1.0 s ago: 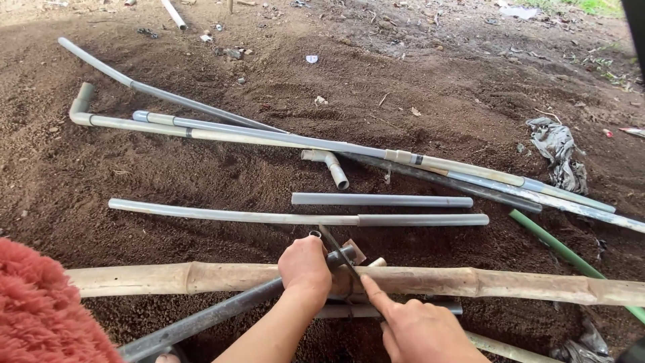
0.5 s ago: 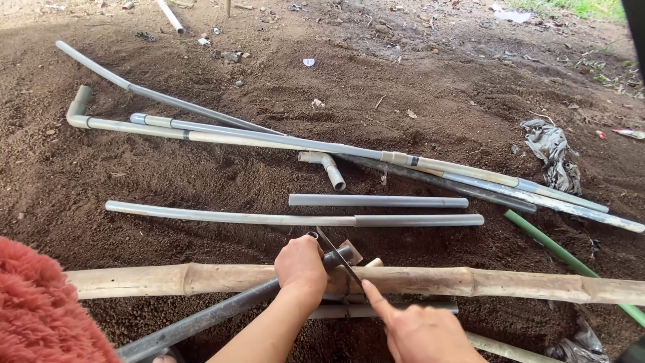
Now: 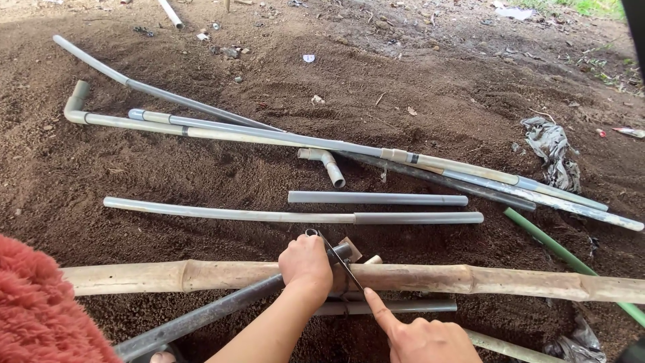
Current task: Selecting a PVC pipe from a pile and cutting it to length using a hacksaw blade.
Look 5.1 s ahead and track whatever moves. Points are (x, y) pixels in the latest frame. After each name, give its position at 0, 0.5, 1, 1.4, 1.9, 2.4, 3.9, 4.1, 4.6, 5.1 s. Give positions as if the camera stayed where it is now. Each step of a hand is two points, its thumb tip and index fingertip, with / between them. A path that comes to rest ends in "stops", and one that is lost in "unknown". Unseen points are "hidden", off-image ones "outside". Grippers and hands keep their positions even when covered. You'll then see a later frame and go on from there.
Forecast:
hacksaw blade: (341, 260) (330, 244) (332, 246) (329, 246) (332, 247) (330, 246) (319, 229) (327, 241) (325, 240) (319, 231)
left hand: (309, 258)/(318, 256) (308, 260)/(318, 260) (307, 262)/(317, 262) (307, 266)/(317, 264) (307, 265)/(317, 264) (308, 263)/(316, 261) (311, 264)/(314, 259) (315, 267)/(315, 258) stops
right hand: (399, 344)/(367, 291) (382, 315)/(351, 266) (386, 318)/(353, 272) (383, 312)/(350, 269) (384, 315)/(351, 271) (382, 320)/(351, 268) (365, 295)/(337, 253) (373, 314)/(349, 267) (379, 315)/(347, 265) (370, 307)/(340, 260)

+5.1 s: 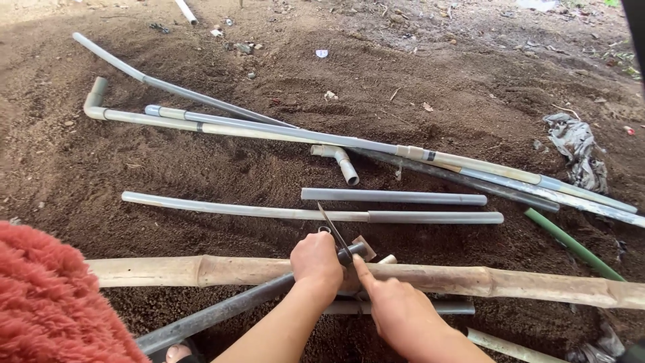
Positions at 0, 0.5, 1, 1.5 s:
hacksaw blade: (336, 231) (350, 229) (355, 249) (349, 246)
right hand: (388, 310)/(356, 260) (389, 321)/(375, 263) (397, 338)/(377, 279) (392, 321)/(367, 274)

